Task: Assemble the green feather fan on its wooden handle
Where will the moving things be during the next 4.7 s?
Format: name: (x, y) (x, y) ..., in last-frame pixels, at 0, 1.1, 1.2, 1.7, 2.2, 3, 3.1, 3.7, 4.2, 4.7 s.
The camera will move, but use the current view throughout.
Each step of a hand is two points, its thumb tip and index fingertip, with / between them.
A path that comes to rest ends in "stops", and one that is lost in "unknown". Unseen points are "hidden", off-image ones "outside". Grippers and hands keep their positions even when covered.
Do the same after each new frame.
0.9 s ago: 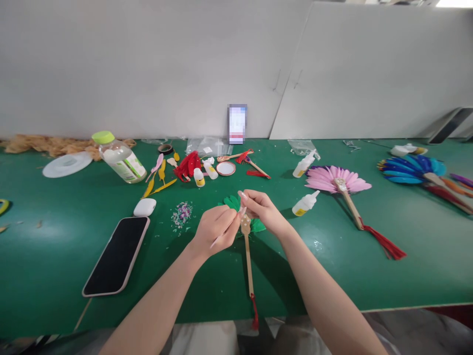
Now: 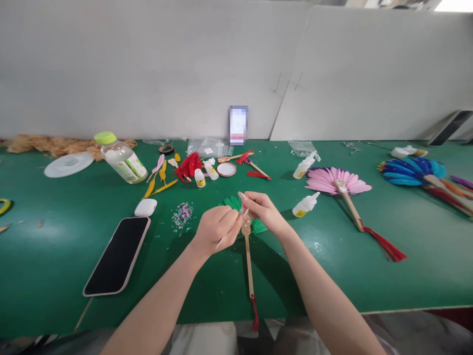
pink tweezers: (230, 229) (209, 214) (207, 208) (210, 203) (204, 195) (233, 187) (236, 193) (244, 203) (220, 184) (218, 176)
left hand: (240, 215)/(234, 230) (226, 201)/(225, 215) (222, 197)/(223, 214) (228, 197)/(224, 212) (220, 189)/(219, 205) (266, 175)/(267, 179) (272, 180)/(272, 181) (273, 183)/(275, 191) (253, 166)/(261, 177) (244, 161)/(251, 167)
right hand: (240, 196)/(250, 211) (247, 189)/(254, 208) (246, 189)/(251, 208) (237, 197)/(239, 213) (246, 184)/(246, 202) (282, 139)/(282, 179) (285, 137)/(284, 182) (280, 144)/(279, 189) (284, 145)/(271, 182) (277, 138)/(260, 165)

